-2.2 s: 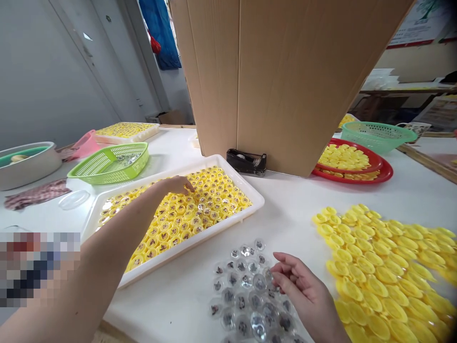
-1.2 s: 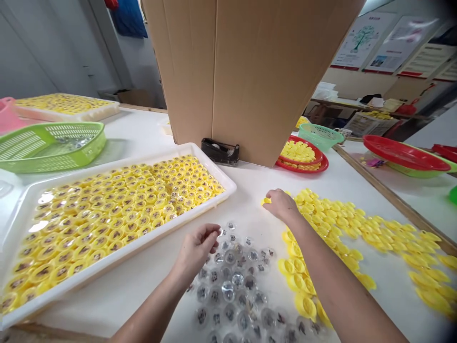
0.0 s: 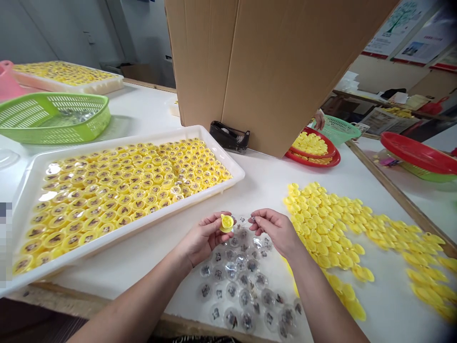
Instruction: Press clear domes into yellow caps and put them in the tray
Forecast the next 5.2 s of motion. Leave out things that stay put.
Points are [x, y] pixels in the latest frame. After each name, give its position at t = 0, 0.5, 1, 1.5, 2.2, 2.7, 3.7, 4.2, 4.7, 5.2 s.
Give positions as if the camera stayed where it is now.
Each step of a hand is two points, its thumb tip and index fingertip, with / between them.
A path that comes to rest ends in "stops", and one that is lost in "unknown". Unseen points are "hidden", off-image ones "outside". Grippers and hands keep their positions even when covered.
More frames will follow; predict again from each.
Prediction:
yellow cap: [226, 223] [229, 227] [231, 229] [231, 227] [233, 230] [172, 140] hidden hidden hidden hidden
clear dome: [252, 220] [233, 226] [234, 229] [232, 227] [233, 232] [172, 139] hidden hidden hidden hidden
yellow cap: hidden hidden hidden hidden hidden hidden [294, 202] [269, 197] [223, 215] [227, 216]
left hand: [225, 220]/[229, 214] [228, 226]/[231, 219] [232, 231]/[233, 218] [236, 233]/[239, 218] [238, 236]/[235, 230] [178, 145]/[176, 140] unknown
right hand: [255, 217]/[250, 215] [236, 226]/[233, 221] [240, 235]/[230, 223] [239, 233]/[229, 222] [235, 235]/[232, 236] [253, 223]/[251, 212] [287, 205]/[283, 201] [270, 203]/[270, 197] [249, 214]/[239, 211] [250, 214]/[246, 214]

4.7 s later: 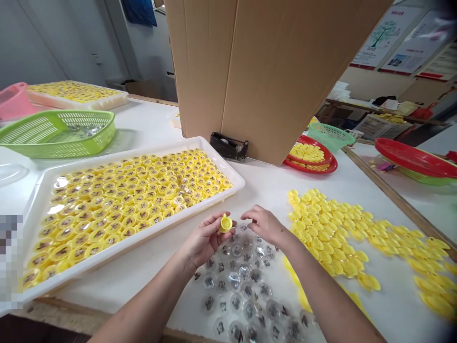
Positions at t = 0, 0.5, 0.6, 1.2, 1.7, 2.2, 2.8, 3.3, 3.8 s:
yellow cap: [226, 224] [229, 225] [232, 228] [234, 231] [236, 236] [235, 232] [242, 234] [165, 149] hidden
clear dome: hidden [250, 222] [249, 218] [239, 232] [240, 237] [236, 235] [241, 237] [165, 148] hidden
left hand: [223, 220]/[227, 215] [227, 224]/[229, 218] [230, 227]/[231, 221] [234, 232]/[236, 221] [238, 235]/[240, 229] [239, 234]/[238, 230] [239, 229]/[240, 223] [170, 148]/[166, 148] [166, 156]/[165, 155]
right hand: [250, 223]/[241, 219] [251, 222]/[248, 222] [250, 220]/[245, 220] [241, 237]/[238, 227] [245, 241]/[239, 234] [241, 239]/[240, 229] [249, 235]/[244, 231] unknown

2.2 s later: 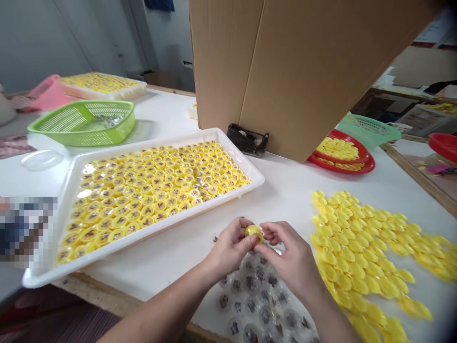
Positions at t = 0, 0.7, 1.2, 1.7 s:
yellow cap: [253, 232] [261, 236] [181, 140] hidden
clear dome: [254, 235] [260, 238] [181, 139] hidden
left hand: [259, 236]/[256, 231] [259, 230]/[259, 223] [186, 139]/[182, 139] [181, 148]/[181, 146]
right hand: [259, 240]/[259, 230] [270, 238]/[264, 233] unknown

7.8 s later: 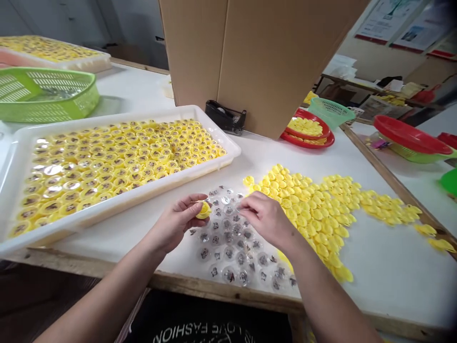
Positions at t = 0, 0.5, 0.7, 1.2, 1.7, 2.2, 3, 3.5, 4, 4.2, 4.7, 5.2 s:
yellow cap: [203, 210] [205, 215] [205, 215] [218, 219] [220, 222] [219, 226] [220, 226] [220, 227] [220, 224] [219, 226] [218, 227] [215, 218]
clear dome: hidden [234, 228] [233, 227] [229, 222] [223, 223] [221, 225] [224, 225] [223, 224] [223, 223] [222, 226] [219, 226] [215, 221]
left hand: [206, 204]/[209, 200] [203, 208]/[209, 207] [204, 210]/[209, 207] [215, 213]/[218, 209] [221, 218]/[222, 213] [219, 216]/[222, 218] [218, 218]/[224, 224] [218, 217]/[225, 226] [216, 220]/[222, 216] [218, 220]/[224, 217] [218, 220]/[225, 219] [221, 224]/[218, 216]
right hand: [238, 215]/[235, 214] [236, 235]/[234, 234] [235, 237]/[233, 233] [234, 230]/[230, 215] [222, 230]/[216, 216] [219, 235]/[217, 222] [228, 231]/[216, 218] [226, 232]/[216, 219] [222, 231]/[218, 218] [222, 233]/[216, 220] [222, 229]/[214, 219] [221, 226]/[218, 214]

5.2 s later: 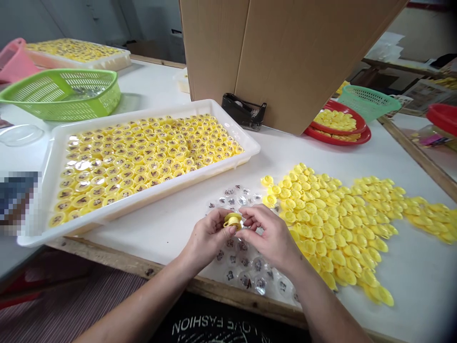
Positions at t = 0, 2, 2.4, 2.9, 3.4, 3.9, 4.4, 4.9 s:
yellow cap: [267, 181] [267, 181] [256, 177] [218, 185] [228, 190] [232, 197] [234, 202] [236, 197]
clear dome: hidden hidden hidden [233, 187] [243, 185] [234, 194] [236, 200] [239, 197]
left hand: [239, 228]/[236, 219] [184, 127]/[187, 124] [225, 173]/[229, 170] [212, 178]/[217, 176] [222, 183]/[229, 182] [228, 187]/[234, 193] [232, 191]/[235, 202] [243, 205]/[245, 189]
right hand: [239, 231]/[236, 217] [282, 183]/[278, 181] [256, 178]/[257, 176] [240, 190]/[233, 184] [242, 189]/[243, 178] [242, 201]/[228, 189] [242, 202]/[230, 197] [245, 202]/[236, 194]

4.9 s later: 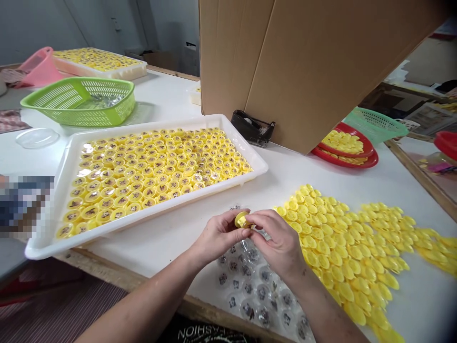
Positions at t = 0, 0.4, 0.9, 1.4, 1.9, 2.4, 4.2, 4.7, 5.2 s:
yellow cap: [243, 220] [244, 221] [245, 223] [241, 221] [247, 223] [256, 220] [186, 136] hidden hidden
clear dome: [246, 222] [249, 225] [249, 225] [242, 222] [247, 226] [255, 222] [186, 135] hidden hidden
yellow cap: [280, 212] [280, 212] [280, 212] [280, 212] [280, 212] [280, 212] [280, 212] [281, 210] [247, 214]
left hand: [251, 232]/[253, 213] [248, 229]/[252, 211] [249, 230]/[252, 213] [251, 230]/[253, 221] [250, 231]/[247, 221] [259, 233]/[259, 209] [180, 136]/[190, 133] [234, 212]/[239, 207] [244, 206]/[250, 202]
right hand: [253, 227]/[244, 220] [255, 230]/[248, 213] [256, 231]/[249, 218] [252, 228]/[245, 217] [250, 228]/[248, 224] [259, 225]/[257, 219] [280, 215]/[277, 211] [290, 214]/[278, 210] [258, 215]/[246, 204]

